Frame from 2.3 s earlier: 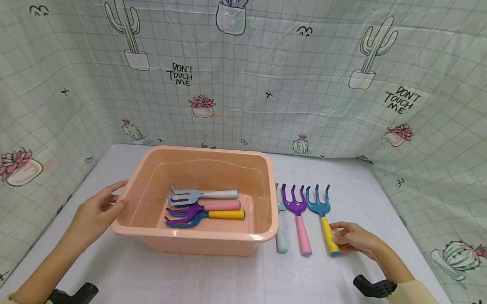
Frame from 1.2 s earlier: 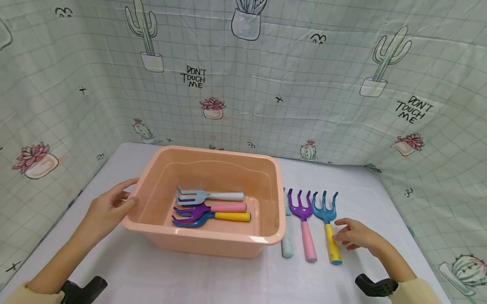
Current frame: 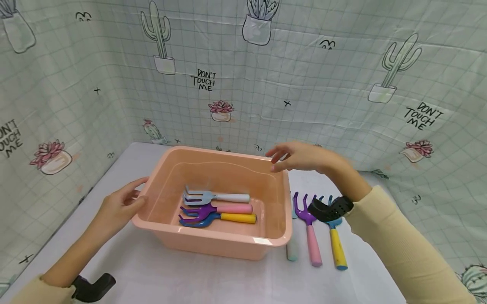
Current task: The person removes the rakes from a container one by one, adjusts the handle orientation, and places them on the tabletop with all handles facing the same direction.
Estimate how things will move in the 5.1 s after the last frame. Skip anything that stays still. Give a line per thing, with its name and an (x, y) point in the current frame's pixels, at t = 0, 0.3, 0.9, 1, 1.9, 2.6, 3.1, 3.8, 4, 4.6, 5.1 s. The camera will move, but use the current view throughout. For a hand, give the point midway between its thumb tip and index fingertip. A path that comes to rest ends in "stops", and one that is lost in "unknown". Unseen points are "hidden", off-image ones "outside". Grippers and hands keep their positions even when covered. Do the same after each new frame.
light blue rake: (216, 197) (216, 197) (216, 197) (216, 197) (217, 200) (218, 199) (220, 196) (226, 194) (231, 192) (260, 189) (291, 189)
right hand: (270, 164) (247, 169) unknown

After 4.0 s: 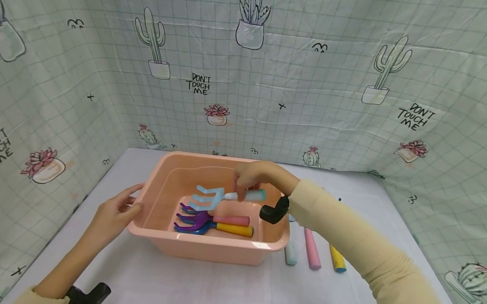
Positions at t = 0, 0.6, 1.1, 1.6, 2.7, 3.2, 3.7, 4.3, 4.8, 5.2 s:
light blue rake: (227, 196) (257, 192) (289, 192) (324, 198) (368, 232) (366, 236) (359, 235) (357, 234) (354, 229) (354, 229)
right hand: (239, 198) (272, 195) (302, 199) (334, 208) (372, 242) (369, 245) (361, 244) (360, 243) (359, 239) (348, 209)

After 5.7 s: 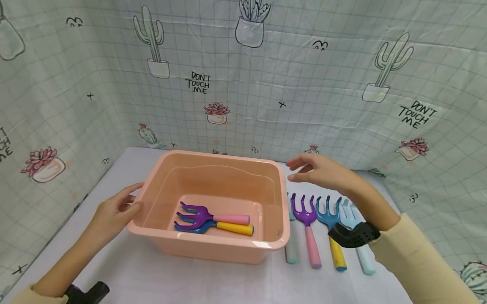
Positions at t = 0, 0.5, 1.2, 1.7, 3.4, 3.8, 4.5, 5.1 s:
purple rake with pink handle: (214, 218) (214, 218) (214, 218) (213, 217) (214, 214) (217, 212) (223, 209) (239, 204)
right hand: (287, 173) (232, 189) (225, 210) (225, 218) (227, 214) unknown

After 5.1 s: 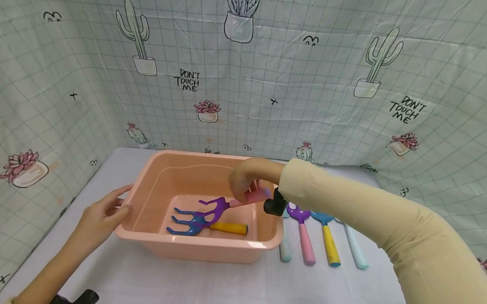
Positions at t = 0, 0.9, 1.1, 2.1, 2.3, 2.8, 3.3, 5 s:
purple rake with pink handle: (231, 204) (276, 195) (288, 195) (323, 198) (333, 201) (358, 214) (373, 225) (373, 230)
right hand: (250, 199) (291, 195) (302, 197) (329, 206) (338, 210) (361, 222) (374, 232) (376, 238)

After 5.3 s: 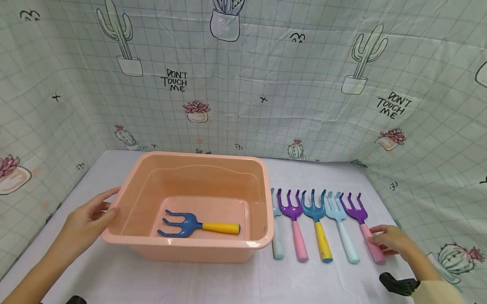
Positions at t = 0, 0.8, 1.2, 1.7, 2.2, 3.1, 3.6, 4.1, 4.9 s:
blue rake with yellow handle: (201, 226) (201, 226) (201, 226) (201, 226) (201, 226) (201, 226) (201, 226) (200, 222) (197, 215)

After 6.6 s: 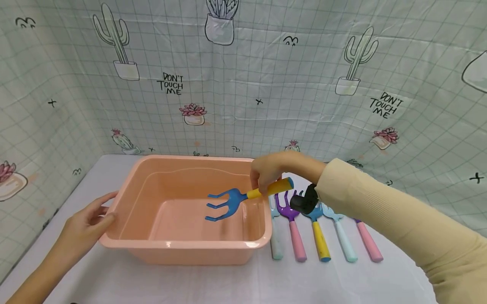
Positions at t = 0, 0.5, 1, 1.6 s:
blue rake with yellow handle: (247, 196) (268, 189) (284, 186) (304, 188)
right hand: (262, 194) (282, 189) (298, 188) (316, 194)

